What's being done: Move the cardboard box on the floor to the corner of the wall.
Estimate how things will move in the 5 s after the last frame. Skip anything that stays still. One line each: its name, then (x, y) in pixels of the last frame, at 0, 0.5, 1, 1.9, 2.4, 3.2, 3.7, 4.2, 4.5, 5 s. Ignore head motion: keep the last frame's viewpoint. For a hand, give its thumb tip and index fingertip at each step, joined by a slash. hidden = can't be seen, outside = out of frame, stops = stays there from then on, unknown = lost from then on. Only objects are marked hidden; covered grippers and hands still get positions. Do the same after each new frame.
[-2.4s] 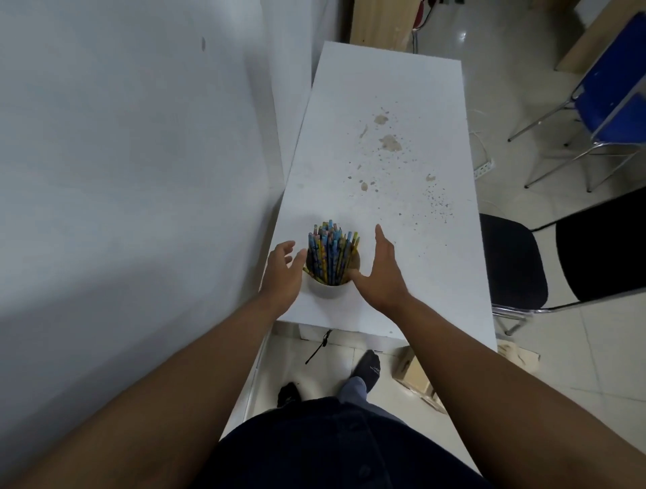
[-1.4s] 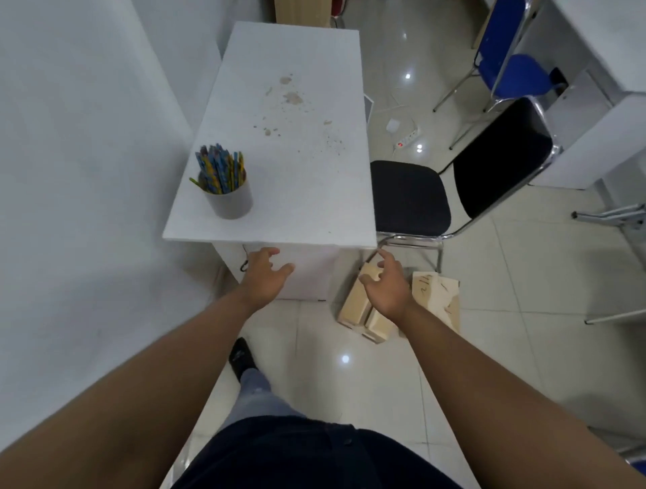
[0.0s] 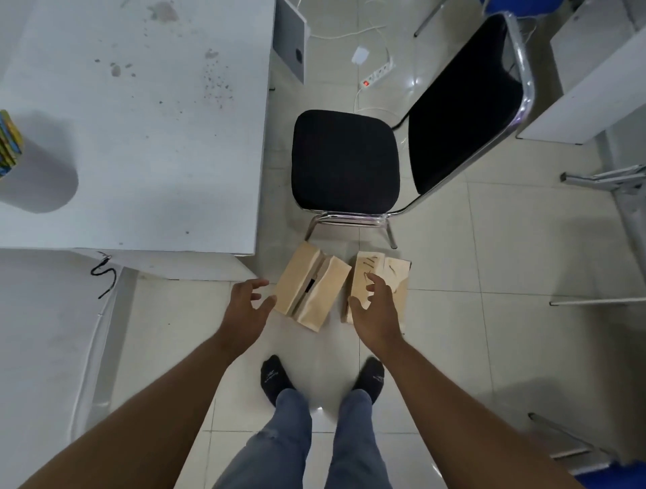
brown cardboard box with torn corrugated seam: (312, 286) (312, 286) (308, 288) (338, 279) (347, 287) outside outside outside outside outside
left hand: (273, 295)/(269, 283) (292, 283)/(285, 273) (298, 288)/(280, 286) (320, 294)/(299, 296) (344, 333)/(303, 317) outside unknown
right hand: (351, 297)/(368, 276) (333, 284)/(349, 272) (315, 290)/(344, 285) (359, 276)/(384, 263) (399, 295)/(429, 250) outside outside outside outside outside

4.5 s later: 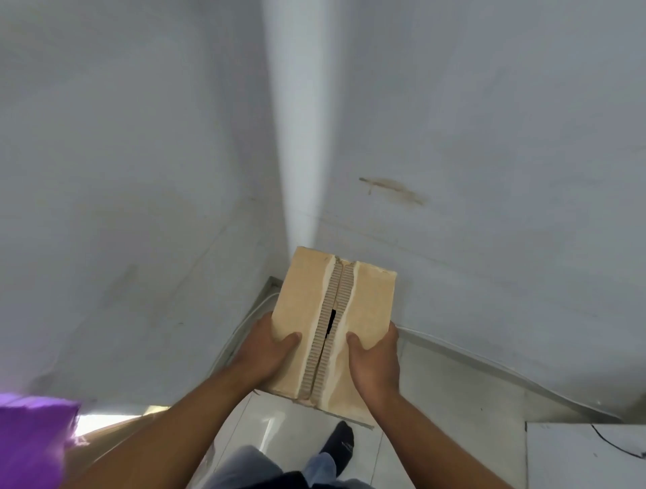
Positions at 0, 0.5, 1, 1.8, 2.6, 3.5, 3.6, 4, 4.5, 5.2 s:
brown cardboard box with torn corrugated seam: (329, 333) (303, 308) (289, 324) (286, 322) (288, 321) (288, 321) (288, 321) (288, 321) (288, 321) hidden
left hand: (298, 331)/(287, 314) (282, 310)/(272, 301) (274, 325)/(267, 317) (269, 324)/(265, 313) (283, 292)/(271, 269) (312, 338)/(310, 293) (328, 355)/(327, 309) outside outside unknown
right hand: (354, 332)/(383, 320) (320, 308)/(345, 298) (303, 329)/(320, 322) (299, 331)/(312, 321) (326, 301)/(346, 283) (368, 381)/(431, 362) (385, 426)/(456, 409) outside unknown

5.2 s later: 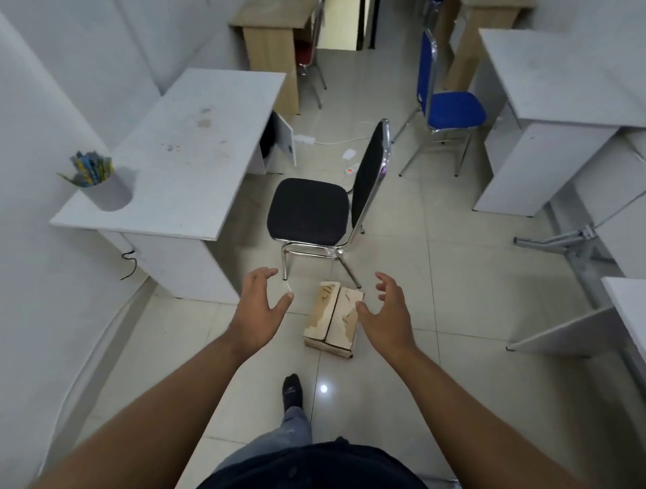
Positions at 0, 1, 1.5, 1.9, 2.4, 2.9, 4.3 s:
pale cardboard box with black marker writing: (334, 318) (334, 318) (334, 318) (334, 312) (333, 295) (334, 244) outside
left hand: (289, 293)/(275, 271) (320, 267)/(314, 254) (327, 296)/(318, 283) (327, 309)/(318, 309) (323, 293)/(313, 292) (315, 248)/(301, 248) outside
right hand: (359, 304)/(376, 275) (359, 272)/(379, 267) (343, 297)/(361, 293) (337, 315)/(358, 313) (342, 298)/(361, 294) (347, 253)/(370, 240) outside

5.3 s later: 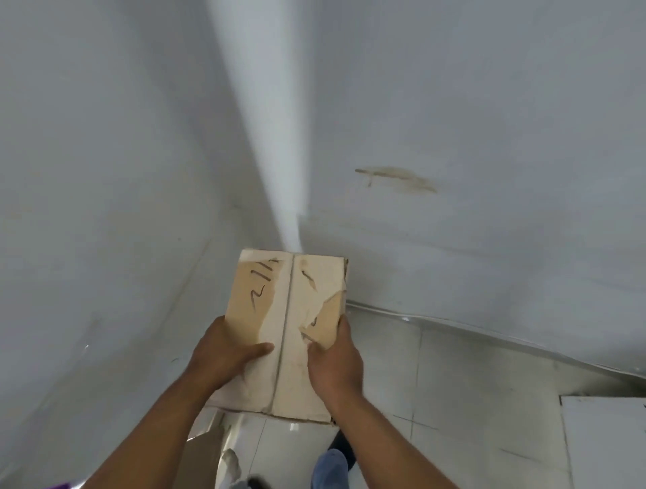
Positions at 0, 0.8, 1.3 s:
pale cardboard box with black marker writing: (285, 336) (285, 317) (289, 313)
left hand: (274, 347)/(242, 321) (275, 323)/(262, 306) (277, 319)/(268, 305)
right hand: (319, 341)/(343, 310) (295, 315)/(315, 310) (313, 323)/(319, 307)

